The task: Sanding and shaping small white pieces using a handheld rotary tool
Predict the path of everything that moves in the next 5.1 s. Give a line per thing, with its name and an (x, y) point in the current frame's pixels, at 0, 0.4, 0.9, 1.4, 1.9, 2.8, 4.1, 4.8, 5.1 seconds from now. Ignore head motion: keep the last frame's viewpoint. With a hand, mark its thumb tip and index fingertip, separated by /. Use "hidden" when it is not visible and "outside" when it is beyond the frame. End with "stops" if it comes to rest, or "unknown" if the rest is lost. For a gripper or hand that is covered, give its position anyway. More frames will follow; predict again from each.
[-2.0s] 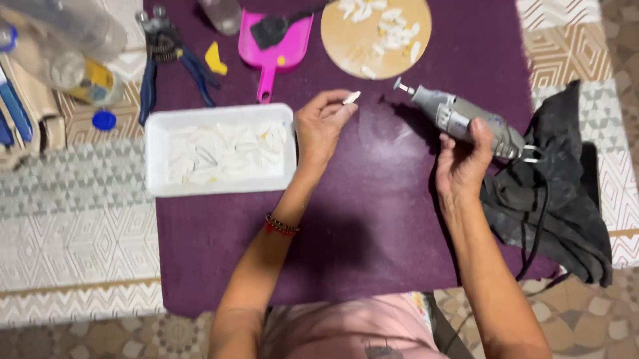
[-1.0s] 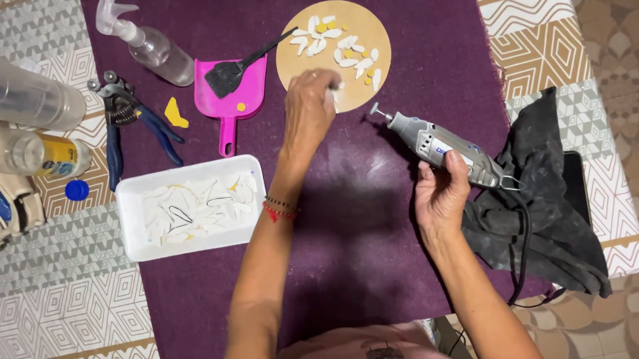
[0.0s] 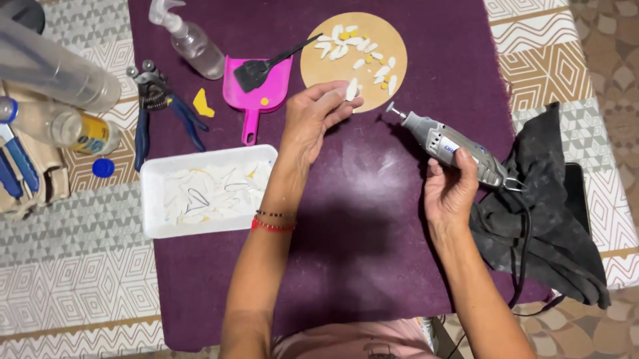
gray rotary tool: (454, 149) (462, 145) (460, 143) (470, 146) (444, 133) (434, 147) stops
small white petal piece: (352, 90) (357, 100) (354, 111) (337, 119) (351, 126) (349, 135) stops
left hand: (346, 94)/(347, 84) (346, 109)/(349, 96) (355, 115)/(345, 93) (334, 117)/(334, 109) (353, 132)/(350, 119) (349, 136)/(345, 125) stops
right hand: (459, 148)/(461, 149) (468, 144)/(471, 147) (443, 142)/(461, 147) (492, 150)/(476, 139) (446, 135)/(447, 123) (432, 149)/(453, 131) (424, 150)/(444, 138) stops

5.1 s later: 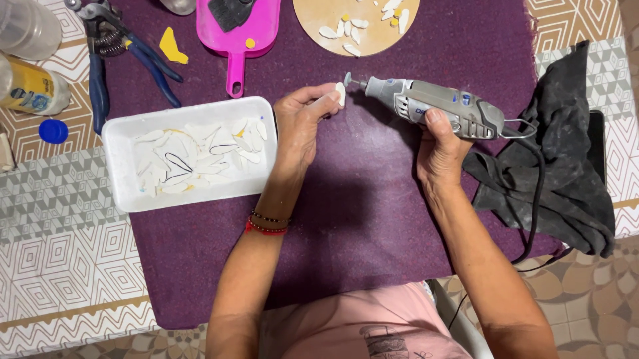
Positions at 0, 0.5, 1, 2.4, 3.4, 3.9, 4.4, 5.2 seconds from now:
gray rotary tool: (436, 106) (436, 107) (437, 107) (441, 104) (428, 110) (427, 108) (434, 107) (424, 111)
left hand: (339, 95)/(333, 83) (337, 94)/(332, 82) (335, 93)/(330, 81) (346, 98)/(337, 90) (339, 94)/(334, 94) stops
right hand: (429, 110)/(452, 94) (428, 111)/(452, 94) (428, 110)/(450, 93) (431, 106)/(455, 95) (412, 114)/(443, 99) (412, 114)/(444, 100) (422, 111)/(453, 99) (406, 116)/(440, 101)

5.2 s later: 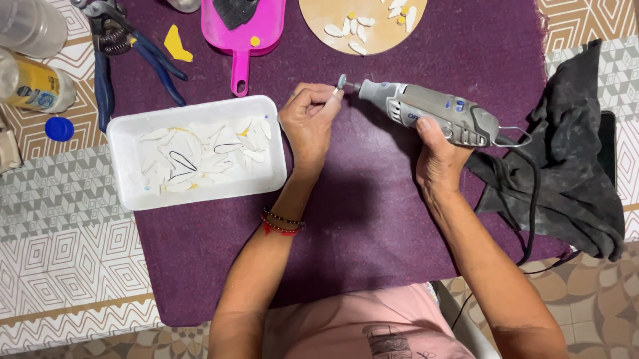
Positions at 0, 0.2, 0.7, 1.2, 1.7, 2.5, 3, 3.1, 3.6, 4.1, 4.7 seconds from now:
left hand: (342, 92)/(338, 95) (341, 91)/(336, 94) (343, 91)/(338, 94) (341, 91)/(337, 95) (342, 92)/(338, 93) (340, 91)/(336, 94) (339, 93)/(334, 93) (342, 95)/(339, 97) (339, 99)/(331, 99) (338, 92)/(335, 86) (328, 91)/(339, 78)
right hand: (411, 116)/(447, 100) (414, 115)/(449, 101) (413, 113)/(447, 100) (415, 112)/(448, 99) (416, 113)/(451, 99) (413, 113)/(450, 97) (417, 110)/(452, 100) (418, 109)/(452, 99) (425, 105)/(460, 94) stops

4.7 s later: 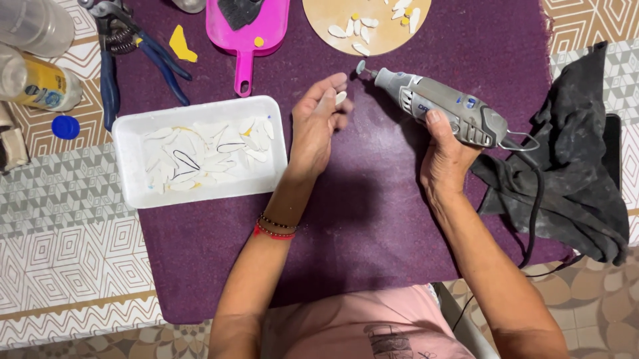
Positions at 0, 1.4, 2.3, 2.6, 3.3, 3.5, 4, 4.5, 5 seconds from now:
left hand: (332, 92)/(343, 78) (342, 92)/(340, 85) (341, 99)/(338, 101) (341, 98)/(336, 101) (342, 96)/(338, 99) (342, 97)/(337, 99) (341, 98)/(337, 100) (341, 98)/(337, 100) (336, 95)/(318, 70)
right hand: (428, 107)/(459, 97) (430, 107)/(464, 95) (418, 114)/(456, 99) (418, 115)/(455, 99) (417, 114)/(455, 99) (417, 114)/(455, 97) (415, 114)/(453, 98) (415, 112)/(452, 98) (424, 113)/(457, 99)

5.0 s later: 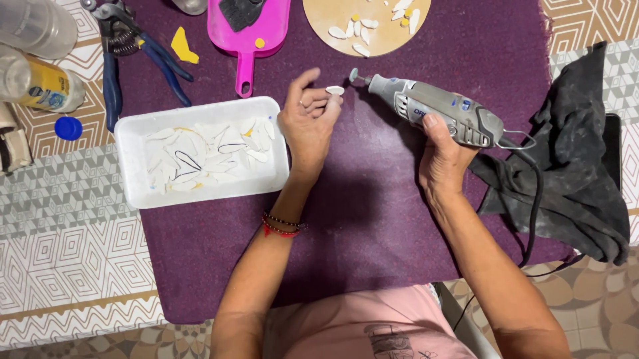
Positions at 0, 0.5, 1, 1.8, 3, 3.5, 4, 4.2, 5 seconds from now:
gray rotary tool: (436, 109) (431, 112) (431, 113) (424, 117) (428, 115) (427, 115) (428, 114) (428, 112) (425, 117)
left hand: (335, 96)/(317, 71) (340, 97)/(338, 95) stops
right hand: (422, 113)/(455, 100) (415, 116)/(451, 99) (414, 117)/(452, 100) (408, 122)/(446, 100) stops

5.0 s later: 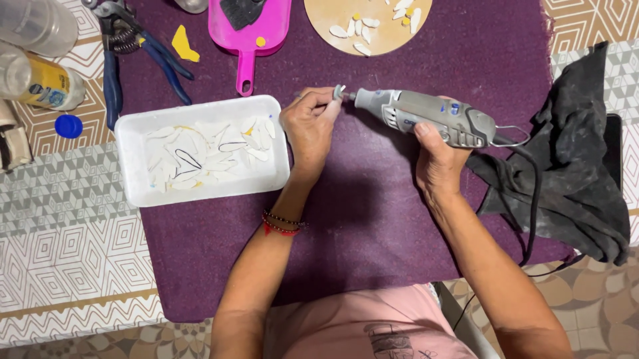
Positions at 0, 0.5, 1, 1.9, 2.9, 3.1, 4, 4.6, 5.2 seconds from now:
gray rotary tool: (426, 116) (430, 112) (436, 109) (437, 111) (435, 109) (433, 110) (434, 108) (434, 108) (442, 107)
left hand: (338, 96)/(338, 98) (339, 96)/(337, 98) (343, 95)/(340, 96) (343, 93)/(336, 96) (342, 94)/(336, 100) (342, 94)/(336, 99) (341, 93)/(336, 97) (343, 93)/(336, 97) (343, 92)/(326, 80)
right hand: (411, 121)/(446, 101) (416, 120)/(450, 100) (422, 114)/(458, 98) (432, 115)/(456, 106) (420, 114)/(454, 100) (424, 113)/(456, 100) (422, 113)/(450, 101) (423, 112)/(452, 101) (435, 110)/(457, 104)

